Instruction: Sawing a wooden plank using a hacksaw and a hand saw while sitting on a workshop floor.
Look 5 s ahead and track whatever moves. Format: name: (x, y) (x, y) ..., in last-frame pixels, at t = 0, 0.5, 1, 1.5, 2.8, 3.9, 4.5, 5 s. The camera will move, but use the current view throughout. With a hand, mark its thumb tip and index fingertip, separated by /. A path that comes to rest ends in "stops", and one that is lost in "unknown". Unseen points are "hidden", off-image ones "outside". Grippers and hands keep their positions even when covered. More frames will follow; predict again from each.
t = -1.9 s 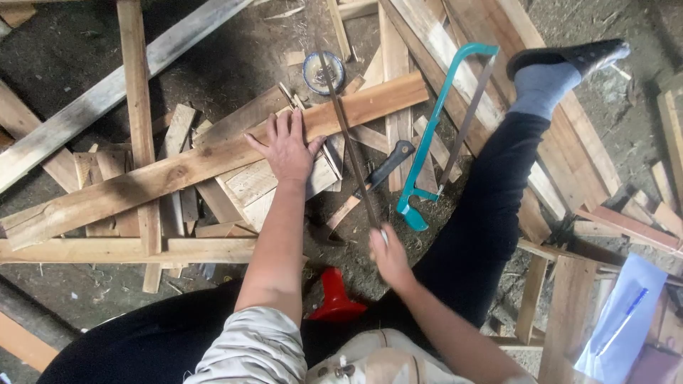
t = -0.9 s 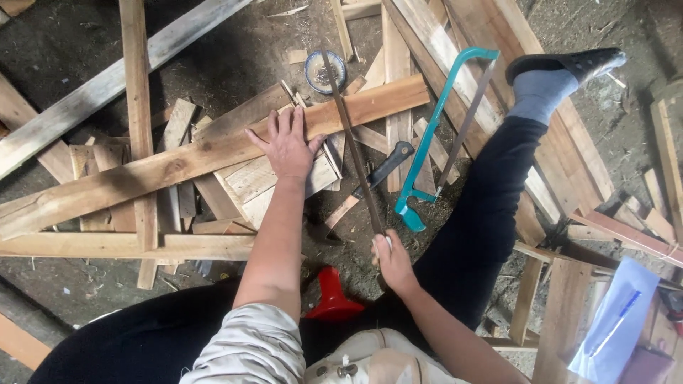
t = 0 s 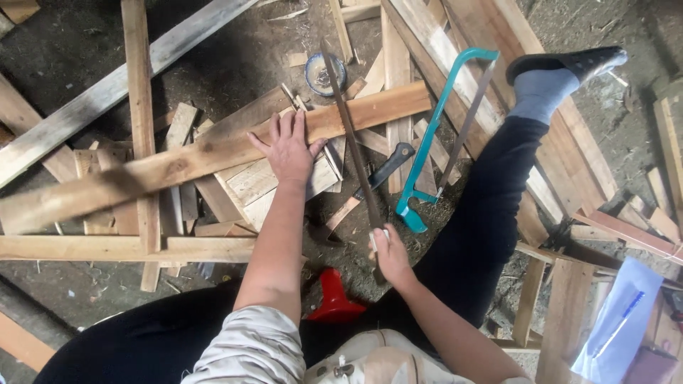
hand saw with long brown blade: (354, 156) (332, 85) (355, 155) (340, 114) (342, 124) (330, 88) (342, 122) (353, 160)
right hand: (377, 229)/(372, 233) (352, 155)/(353, 168) (373, 228)/(377, 226) (356, 187)/(358, 192) (359, 193)/(363, 193) (346, 153)/(353, 165) (359, 191)/(362, 193) (370, 233)/(369, 231)

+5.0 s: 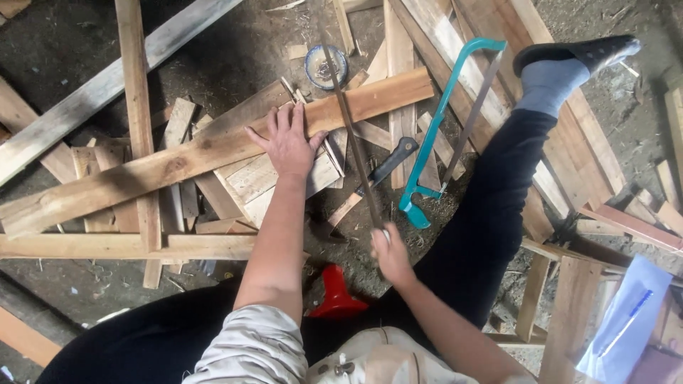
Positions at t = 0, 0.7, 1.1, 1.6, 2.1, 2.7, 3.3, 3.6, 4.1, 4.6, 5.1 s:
hand saw with long brown blade: (357, 156) (343, 105) (354, 144) (345, 122) (333, 89) (355, 158) (349, 137) (418, 152) (484, 203) (468, 196) (436, 200)
long orange-brown wooden plank: (220, 151) (221, 153) (216, 156) (216, 156) (219, 155) (216, 151) (212, 153) (212, 158) (208, 178) (237, 184) (209, 182)
left hand: (323, 134)/(301, 105) (325, 134)/(302, 105) (322, 133)/(299, 105) (321, 134)/(298, 106) (321, 134)/(298, 105) (321, 134)/(298, 105) (320, 134)/(297, 104) (306, 146)/(277, 108) (247, 170)/(231, 144) (274, 179)/(264, 169) (243, 183)/(212, 154)
right hand: (374, 230)/(373, 228) (351, 178)/(359, 179) (371, 220)/(375, 219) (359, 197)/(363, 198) (356, 155)/(359, 164) (375, 237)/(377, 236) (364, 215)/(369, 210) (427, 237)/(418, 228) (467, 286)/(445, 282) (456, 271)/(440, 273) (426, 266)/(425, 269)

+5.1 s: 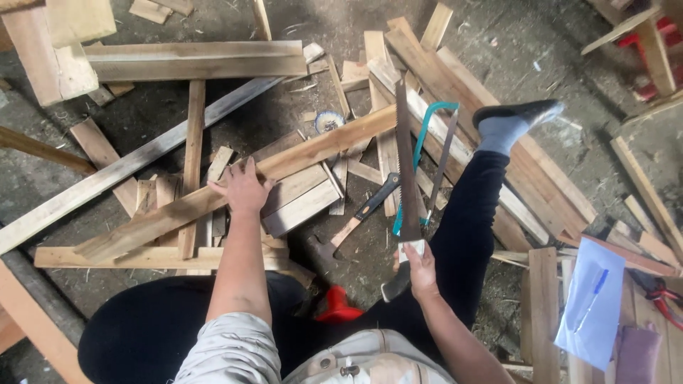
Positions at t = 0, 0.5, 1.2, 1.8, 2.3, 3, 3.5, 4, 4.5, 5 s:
hand saw with long brown blade: (408, 187) (407, 184) (354, 176) (351, 174) (346, 168) (355, 183) (338, 142) (334, 134) (356, 186) (333, 135)
left hand: (269, 181)/(250, 160) (235, 178)/(226, 168) (310, 163)/(295, 138) (312, 165)/(303, 145) stops
right hand: (406, 240)/(406, 246) (404, 238)/(406, 244) (370, 237)/(377, 236) (370, 234)/(372, 234) (362, 217)/(365, 223) (376, 238)/(376, 242) (348, 196)/(358, 195) (346, 180)/(354, 188) (377, 243)/(379, 245) (346, 181)/(353, 190)

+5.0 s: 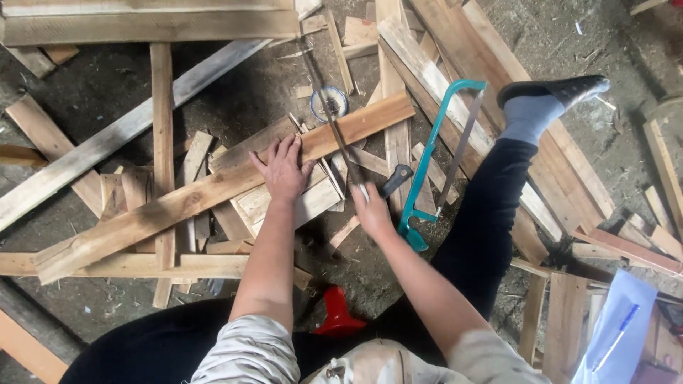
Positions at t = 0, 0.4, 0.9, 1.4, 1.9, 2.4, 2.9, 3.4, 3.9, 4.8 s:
hand saw with long brown blade: (334, 128) (358, 180) (351, 171) (334, 129) (357, 179) (341, 144) (339, 137) (355, 180) (329, 119) (333, 129)
right hand: (350, 188)/(356, 195) (374, 247)/(378, 246) (372, 240)/(374, 240) (359, 184)/(365, 190) (380, 249)/(381, 248) (363, 206)/(366, 210) (353, 201)/(363, 201) (378, 248)/(379, 248) (348, 176)/(352, 185) (351, 189)/(358, 192)

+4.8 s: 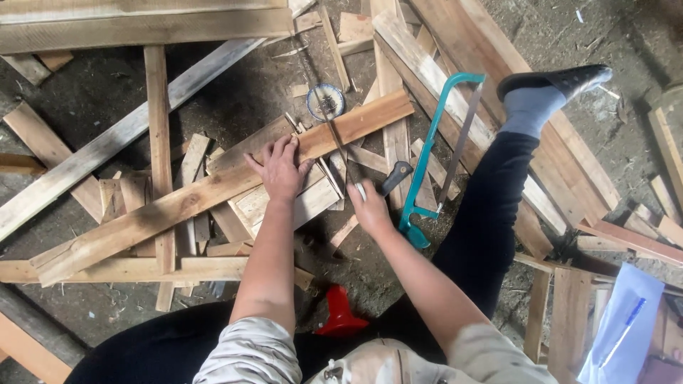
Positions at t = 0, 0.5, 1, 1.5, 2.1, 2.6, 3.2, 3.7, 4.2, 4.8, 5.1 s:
hand saw with long brown blade: (332, 127) (344, 152) (351, 169) (322, 115) (356, 179) (349, 173) (355, 172) (342, 159) (344, 163) (352, 180) (332, 134)
left hand: (311, 162)/(297, 140) (311, 160)/(297, 138) (310, 160)/(297, 138) (306, 160)/(293, 138) (386, 168)/(376, 141) unknown
right hand: (351, 188)/(358, 190) (360, 216)/(367, 214) (373, 237)/(379, 233) (345, 166)/(351, 175) (357, 245)/(366, 238) (360, 240)/(365, 237) (367, 235)/(373, 233) (366, 234)/(369, 240) (371, 225)/(374, 225) (382, 254)/(378, 249) (356, 193)/(364, 191)

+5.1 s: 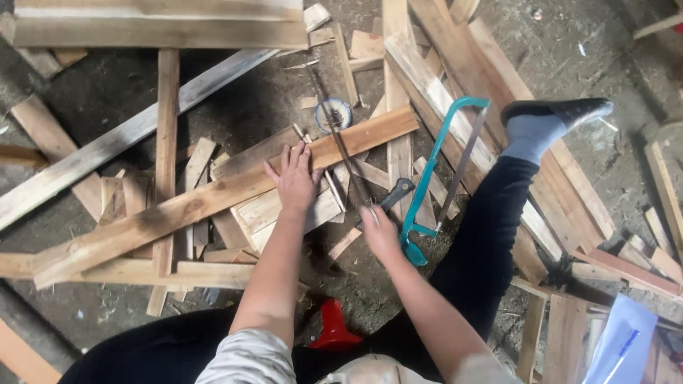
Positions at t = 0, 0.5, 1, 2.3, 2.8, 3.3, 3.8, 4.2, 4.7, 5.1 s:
hand saw with long brown blade: (344, 150) (361, 191) (340, 140) (337, 136) (356, 193) (356, 177) (345, 131) (362, 205) (338, 137) (356, 195)
right hand: (364, 210)/(371, 208) (384, 266)/(389, 257) (356, 198)/(361, 204) (351, 190)/(356, 194) (374, 258)/(381, 255) (363, 232)/(370, 231) (359, 185)/(362, 200) (383, 272)/(388, 268) (353, 191)/(352, 204) (380, 265)/(374, 270)

